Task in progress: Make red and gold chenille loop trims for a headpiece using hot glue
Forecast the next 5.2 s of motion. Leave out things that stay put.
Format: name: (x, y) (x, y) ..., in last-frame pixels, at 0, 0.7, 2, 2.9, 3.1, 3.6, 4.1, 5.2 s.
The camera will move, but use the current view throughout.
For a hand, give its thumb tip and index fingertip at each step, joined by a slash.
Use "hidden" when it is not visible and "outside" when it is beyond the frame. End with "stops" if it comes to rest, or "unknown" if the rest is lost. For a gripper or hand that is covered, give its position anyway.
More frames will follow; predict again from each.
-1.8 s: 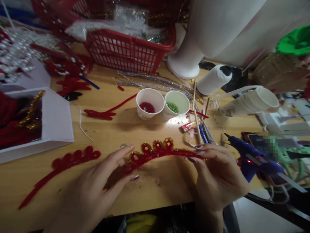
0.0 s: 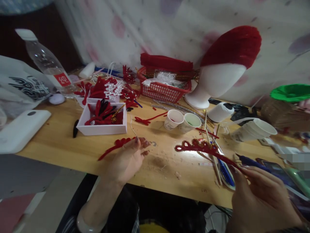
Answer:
red and gold chenille loop trim: (203, 148) (198, 150) (191, 147) (182, 156) (180, 155) (179, 154) (178, 154) (176, 153)
left hand: (140, 139)/(140, 140) (141, 147)/(132, 152) (156, 139)/(158, 136) (170, 159)/(172, 148) (165, 155)/(167, 148) (164, 153)/(167, 145) stops
right hand: (229, 165)/(240, 169) (222, 164)/(230, 168) (216, 163)/(222, 168) (208, 167)/(212, 171) (205, 167)/(208, 171) (202, 167)/(205, 168) (201, 166)/(199, 166) (200, 168)/(198, 165)

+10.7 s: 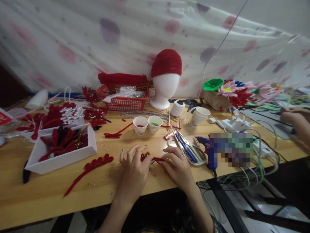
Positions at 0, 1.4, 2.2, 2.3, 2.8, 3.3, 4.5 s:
scissors with pale green handles: (191, 148) (191, 148) (191, 148) (191, 148) (191, 148) (190, 147) (214, 155)
right hand: (163, 159)/(162, 161) (163, 160)/(162, 161) (187, 154)/(181, 163) (192, 154)/(183, 157) (188, 155)/(184, 154) (188, 155)/(184, 152) (214, 163)/(207, 151)

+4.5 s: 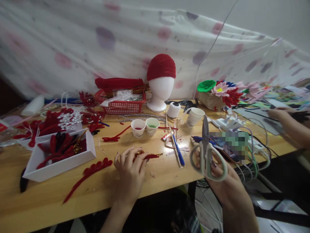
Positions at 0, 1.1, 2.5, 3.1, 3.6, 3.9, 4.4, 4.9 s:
red and gold chenille loop trim: (141, 154) (146, 145) (141, 143) (137, 143) (140, 149) (140, 150) (142, 155) (142, 155)
scissors with pale green handles: (207, 152) (164, 153) (185, 150) (183, 146) stops
left hand: (144, 156)/(148, 155) (148, 147)/(153, 144) (143, 144)/(148, 143) (138, 145)/(142, 143) (142, 153)/(147, 150) (140, 154)/(147, 151) (138, 157)/(138, 144) (135, 161)/(139, 151)
right hand: (209, 160)/(202, 149) (167, 176)/(163, 152) (182, 155)/(184, 147) (185, 147)/(186, 149) (156, 156)/(154, 150) (157, 157)/(155, 154) (162, 157)/(160, 156) (161, 158)/(160, 159)

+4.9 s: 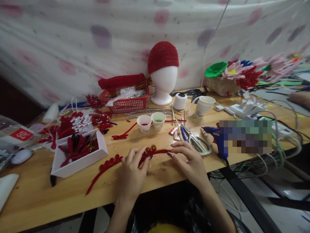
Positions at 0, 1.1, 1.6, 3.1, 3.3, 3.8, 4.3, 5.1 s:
red and gold chenille loop trim: (151, 151) (153, 155) (133, 148) (126, 143) stops
plain red chenille loop trim: (104, 168) (104, 168) (104, 168) (104, 168) (104, 168) (104, 168) (104, 168) (124, 156)
left hand: (145, 157)/(147, 147) (145, 161)/(150, 152) (127, 155)/(127, 147) (157, 151)/(160, 153) (152, 154)/(159, 153) (139, 147)/(144, 152) (89, 167)/(88, 169) (111, 165)/(112, 168)
right hand: (170, 152)/(169, 153) (177, 163)/(173, 161) (184, 157)/(178, 153) (159, 151)/(166, 151) (160, 148)/(163, 148) (158, 146)/(153, 141) (157, 145)/(151, 144) (165, 150)/(161, 146)

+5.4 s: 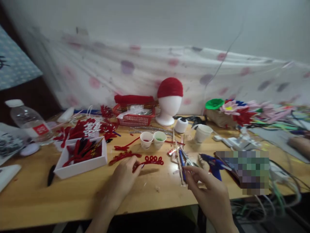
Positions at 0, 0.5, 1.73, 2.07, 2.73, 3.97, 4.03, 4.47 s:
plain red chenille loop trim: (149, 161) (144, 162) (147, 164) (147, 165) (147, 165) (142, 166) stops
gold tinsel chenille stem: hidden hidden (160, 117) (163, 115) hidden (149, 152) (150, 152) (143, 172)
left hand: (139, 164)/(140, 168) (136, 169)/(139, 170) (136, 171)/(142, 170) (135, 171)/(141, 171) (135, 171)/(141, 172) (119, 161)/(124, 164) (120, 162)/(125, 168) (109, 182)/(103, 197)
right hand: (186, 172)/(184, 169) (169, 128)/(168, 128) (163, 116)/(164, 113) (171, 112)/(172, 111) unknown

